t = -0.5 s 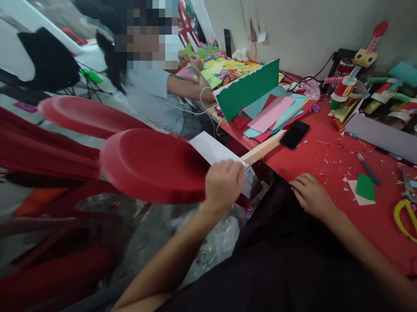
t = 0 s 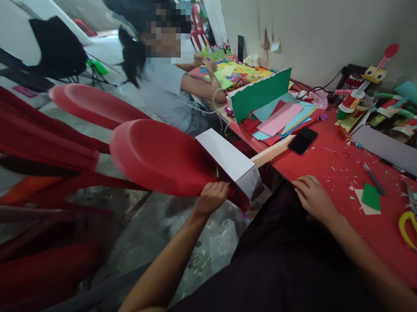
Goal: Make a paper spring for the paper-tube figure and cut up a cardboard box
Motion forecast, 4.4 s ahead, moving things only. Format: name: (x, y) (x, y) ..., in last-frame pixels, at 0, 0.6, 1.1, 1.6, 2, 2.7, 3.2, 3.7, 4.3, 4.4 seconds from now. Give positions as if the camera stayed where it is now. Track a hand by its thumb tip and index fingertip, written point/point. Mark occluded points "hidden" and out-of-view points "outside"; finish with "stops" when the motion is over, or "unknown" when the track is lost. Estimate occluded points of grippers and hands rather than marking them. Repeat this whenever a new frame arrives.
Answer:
black smartphone: (303, 140) (303, 140) (304, 139) (305, 138) (307, 140) (313, 145) stops
folded peach paper sheet: (272, 152) (272, 152) (272, 152) (272, 152) (272, 152) (274, 152) (307, 152) (276, 146) (308, 174) (311, 175)
white cardboard box: (229, 162) (229, 162) (230, 160) (239, 166) (244, 163) (257, 167) stops
left hand: (228, 184)/(226, 191) (229, 191)/(229, 199) (267, 171)/(261, 172) (250, 175)/(243, 188) (249, 176)/(243, 187) (259, 153)/(257, 157) (292, 159)/(290, 165) (261, 161)/(260, 160) (295, 183)/(286, 172) (298, 182)/(289, 174)
right hand: (297, 188)/(291, 184) (303, 186)/(296, 183) (290, 155)/(290, 148) (290, 152)/(287, 146) (297, 153)/(294, 150) (304, 166)/(298, 164) (305, 161)/(305, 162) (279, 195)/(274, 192) (311, 171)/(311, 170) (316, 171)/(316, 169)

